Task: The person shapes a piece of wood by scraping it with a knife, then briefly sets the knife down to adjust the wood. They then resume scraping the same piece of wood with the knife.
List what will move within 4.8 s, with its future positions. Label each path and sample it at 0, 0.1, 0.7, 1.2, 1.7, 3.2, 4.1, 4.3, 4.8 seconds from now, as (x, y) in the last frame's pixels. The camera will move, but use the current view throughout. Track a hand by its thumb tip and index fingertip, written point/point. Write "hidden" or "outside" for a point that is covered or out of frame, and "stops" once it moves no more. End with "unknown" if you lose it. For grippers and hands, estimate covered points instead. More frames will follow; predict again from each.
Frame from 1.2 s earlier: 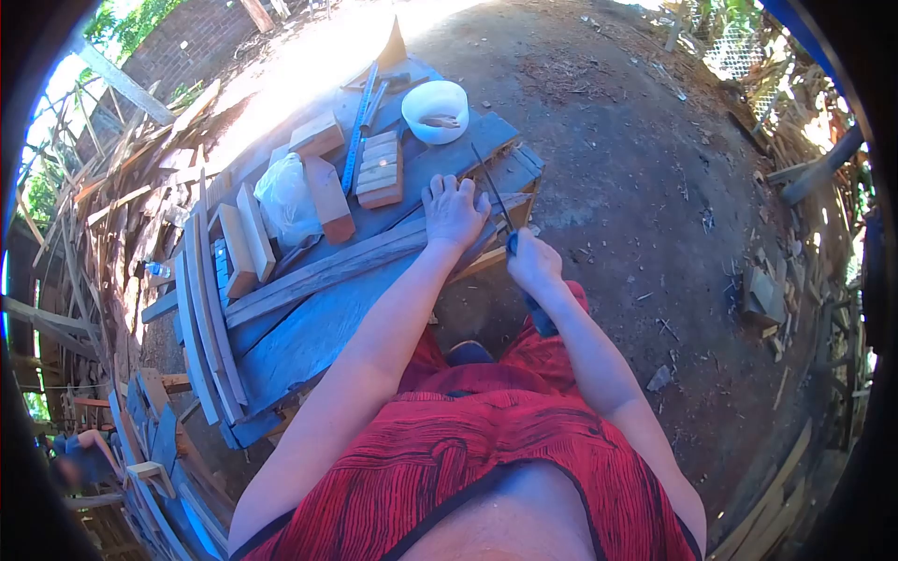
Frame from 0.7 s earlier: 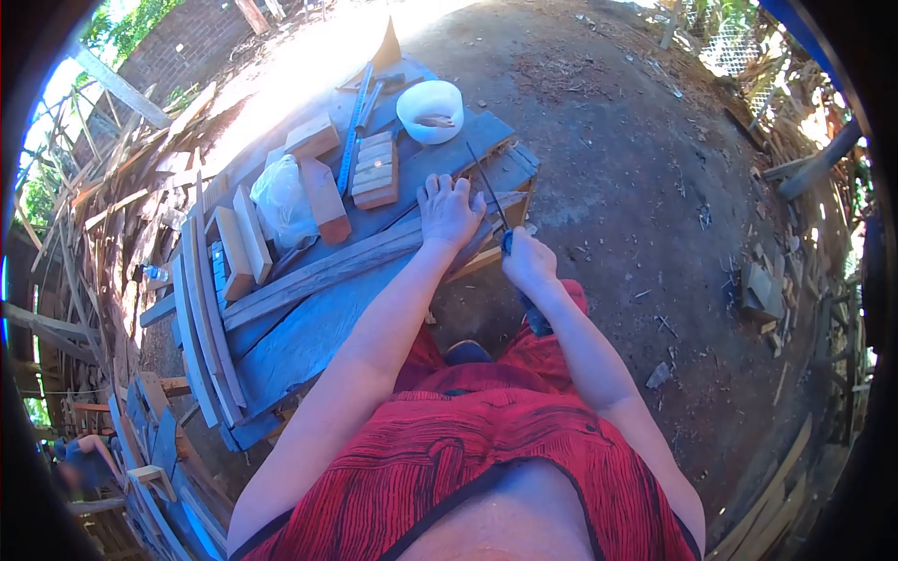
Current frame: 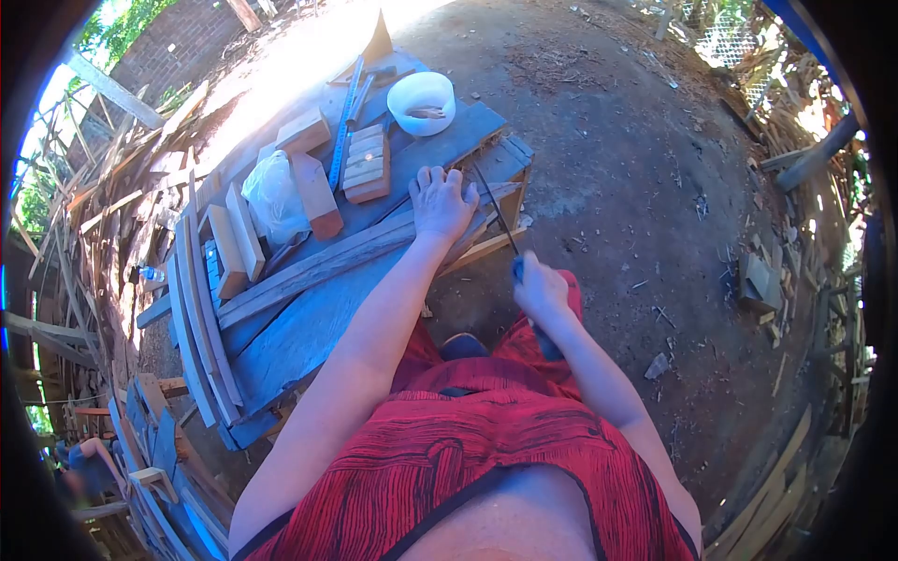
hand saw with thin dark blade and blue handle: (504, 224) (516, 253) (515, 251) (514, 247) (512, 243) (495, 206) (511, 243) (497, 209) (505, 225)
right hand: (515, 276)/(526, 267) (528, 307)/(539, 299) (526, 302)/(535, 295) (524, 300)/(535, 293) (522, 296)/(534, 289) (506, 255)/(519, 248) (520, 297)/(532, 291) (510, 258)/(520, 250) (517, 276)/(527, 269)

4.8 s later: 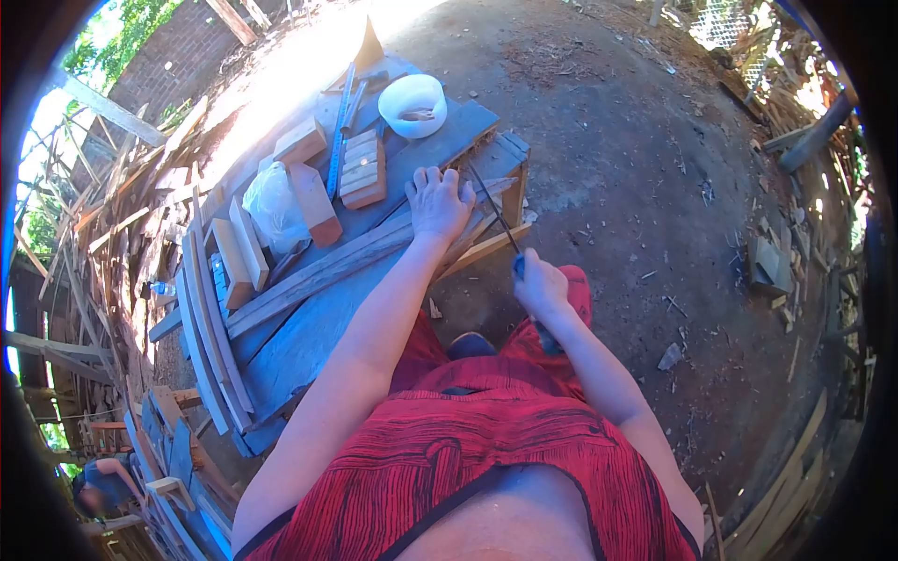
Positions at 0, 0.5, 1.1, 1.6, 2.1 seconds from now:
hand saw with thin dark blade and blue handle: (502, 222) (510, 238) (502, 219) (506, 232) (512, 243)
right hand: (517, 272)/(527, 265) (525, 293)/(534, 284) (516, 267)/(526, 260) (520, 285)/(530, 278) (524, 298)/(535, 290)

